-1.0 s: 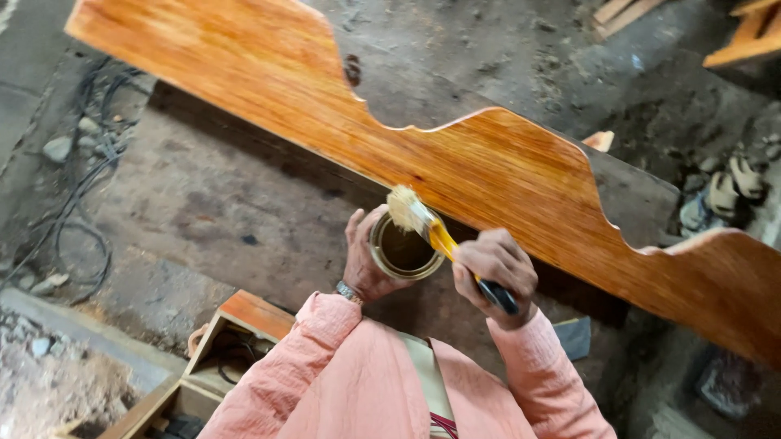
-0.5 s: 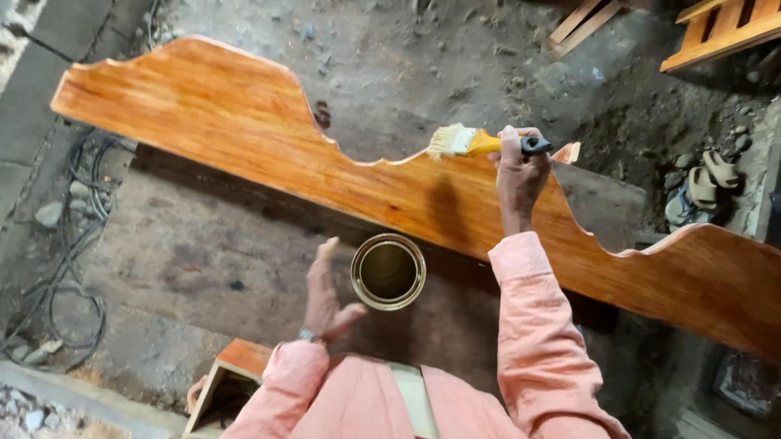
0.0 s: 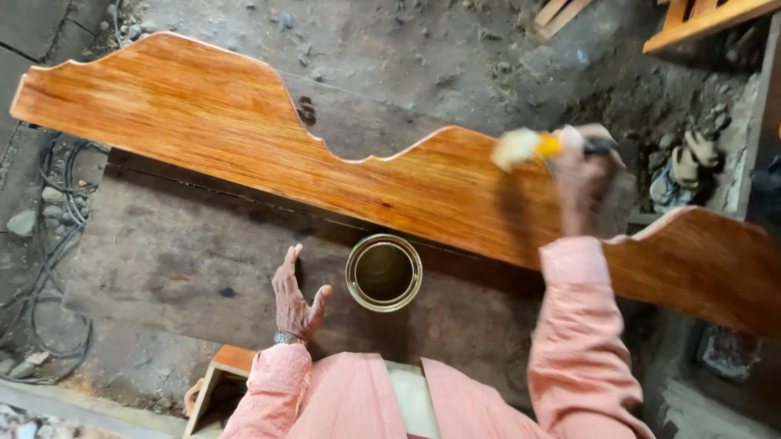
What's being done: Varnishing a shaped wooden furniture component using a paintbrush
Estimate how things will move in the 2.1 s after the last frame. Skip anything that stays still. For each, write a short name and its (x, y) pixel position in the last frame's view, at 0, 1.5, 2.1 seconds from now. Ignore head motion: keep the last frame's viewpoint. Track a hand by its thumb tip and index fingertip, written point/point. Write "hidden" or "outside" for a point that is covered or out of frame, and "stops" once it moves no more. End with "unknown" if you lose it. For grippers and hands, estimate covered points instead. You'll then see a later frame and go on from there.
paintbrush with yellow and black handle: (549, 145) (574, 174) (586, 155)
right hand: (564, 133)/(568, 141) (588, 163)/(588, 173) (601, 141)/(599, 149)

